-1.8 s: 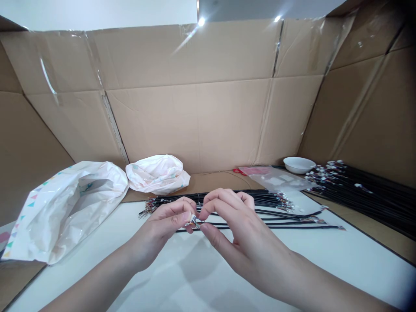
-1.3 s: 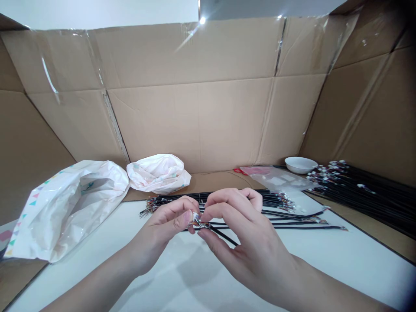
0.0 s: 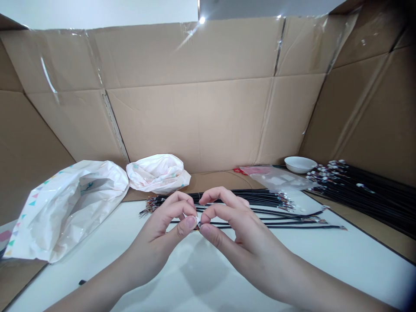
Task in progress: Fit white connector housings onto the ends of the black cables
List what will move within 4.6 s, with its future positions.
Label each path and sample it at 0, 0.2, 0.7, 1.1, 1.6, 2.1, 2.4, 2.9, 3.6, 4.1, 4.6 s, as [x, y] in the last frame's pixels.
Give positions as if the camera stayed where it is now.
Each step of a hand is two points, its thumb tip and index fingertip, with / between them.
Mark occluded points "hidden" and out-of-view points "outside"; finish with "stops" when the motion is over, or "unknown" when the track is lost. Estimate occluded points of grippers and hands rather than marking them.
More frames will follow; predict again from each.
black cable with coloured wire ends: [200, 225] [201, 228] [200, 226] [201, 224] [203, 222] [202, 210] [203, 207] [202, 209] [203, 208] [201, 211] [202, 219]
small white connector housing: [197, 220] [199, 225] [198, 223] [198, 221] [195, 216] [195, 209] [194, 208] [196, 212] [197, 213] [197, 215] [196, 217]
left hand: [196, 214]/[196, 233] [198, 216]/[200, 234] [198, 216]/[198, 233] [198, 216]/[198, 232] [190, 214]/[194, 224] [180, 209]/[193, 212] [183, 206]/[192, 207] [192, 214]/[198, 210] [194, 217]/[197, 219] [195, 217]/[196, 224] [200, 217]/[191, 222]
right hand: [203, 221]/[202, 233] [204, 223]/[204, 238] [200, 227]/[201, 236] [203, 226]/[202, 237] [202, 223]/[201, 218] [202, 211]/[199, 222] [205, 205]/[205, 215] [202, 207]/[198, 213] [204, 208]/[204, 216] [201, 208]/[201, 215] [202, 214]/[205, 222]

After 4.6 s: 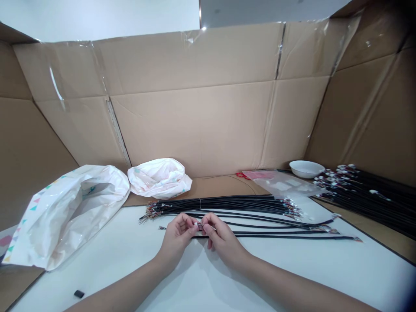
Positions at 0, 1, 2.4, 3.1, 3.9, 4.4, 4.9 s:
black cable with coloured wire ends: [202, 227] [212, 237] [207, 232] [275, 259] [272, 262] stops
left hand: [200, 225]/[190, 230] [198, 224]/[191, 223] [200, 226]/[203, 219] [201, 228]/[201, 233] [199, 227]/[200, 231] [199, 228]/[200, 231] [200, 227]/[198, 227]
right hand: [202, 222]/[205, 231] [203, 222]/[205, 226] [206, 222]/[205, 228] [207, 230]/[205, 233] stops

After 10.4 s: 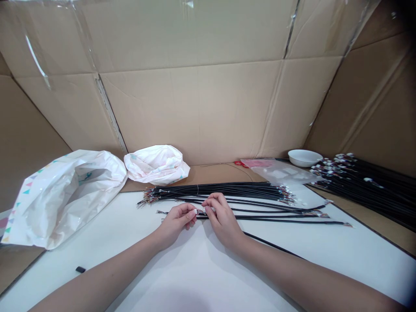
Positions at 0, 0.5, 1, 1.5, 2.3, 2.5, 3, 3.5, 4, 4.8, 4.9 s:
black cable with coloured wire ends: [268, 243] [269, 243] [269, 243] [269, 243] [269, 244] [269, 244] [210, 222] [210, 222] [202, 217] [268, 244] [268, 244]
right hand: [208, 205]/[203, 208] [208, 211]/[199, 205] [207, 210]/[200, 209] [208, 210]/[201, 202] [206, 204]/[203, 208] [204, 206]/[203, 210] [205, 213]/[203, 220] [205, 213]/[204, 222] [205, 212]/[203, 220] [205, 210]/[204, 217] [205, 210]/[204, 217]

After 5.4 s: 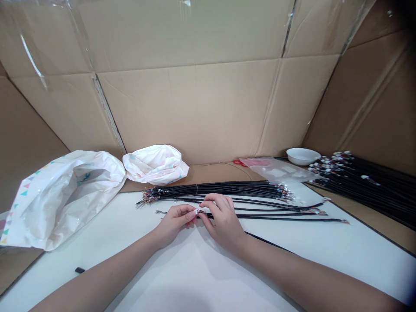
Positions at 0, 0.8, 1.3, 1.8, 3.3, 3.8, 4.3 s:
black cable with coloured wire ends: [266, 242] [270, 243] [270, 243] [269, 242] [292, 256] [290, 254] [299, 260]
small white connector housing: [196, 211] [197, 215] [197, 214] [196, 212] [185, 212] [185, 212] [188, 214]
right hand: [203, 210]/[201, 209] [204, 210]/[202, 216] [205, 210]/[202, 213] [203, 206]/[201, 211] [189, 208]/[191, 203] [191, 207]/[191, 204] [194, 207]/[195, 208]

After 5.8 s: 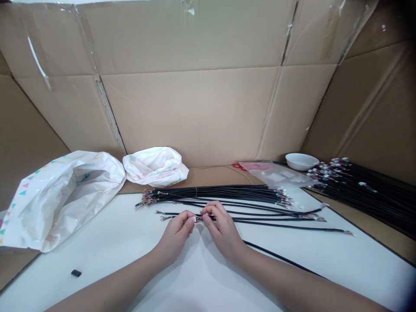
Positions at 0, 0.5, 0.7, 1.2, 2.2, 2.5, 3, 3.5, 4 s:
right hand: [206, 213]/[202, 216] [206, 214]/[202, 216] [206, 214]/[202, 216] [204, 213]/[202, 218] [203, 219]/[202, 226] stops

